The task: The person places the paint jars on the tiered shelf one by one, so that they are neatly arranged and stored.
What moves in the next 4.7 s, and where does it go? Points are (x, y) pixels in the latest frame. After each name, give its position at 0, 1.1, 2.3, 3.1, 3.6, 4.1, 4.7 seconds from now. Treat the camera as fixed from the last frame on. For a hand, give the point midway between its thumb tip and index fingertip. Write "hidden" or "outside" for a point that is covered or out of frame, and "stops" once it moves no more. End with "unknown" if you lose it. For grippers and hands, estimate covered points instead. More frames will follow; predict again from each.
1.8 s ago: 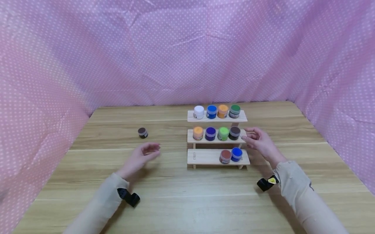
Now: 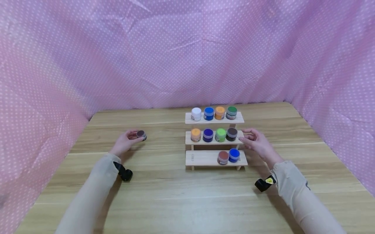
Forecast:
dark brown paint jar: (142, 136) (142, 136) (137, 132) (142, 128) (152, 128) (178, 138) (204, 154)
left hand: (138, 134) (139, 135) (134, 131) (140, 127) (151, 127) (178, 137) (205, 154)

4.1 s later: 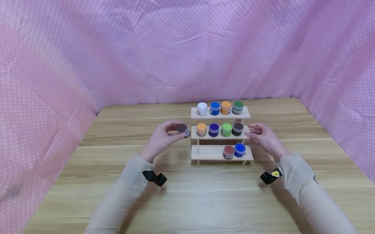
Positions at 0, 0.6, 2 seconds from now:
dark brown paint jar: (183, 131) (209, 147) hidden
left hand: (183, 130) (210, 148) unknown

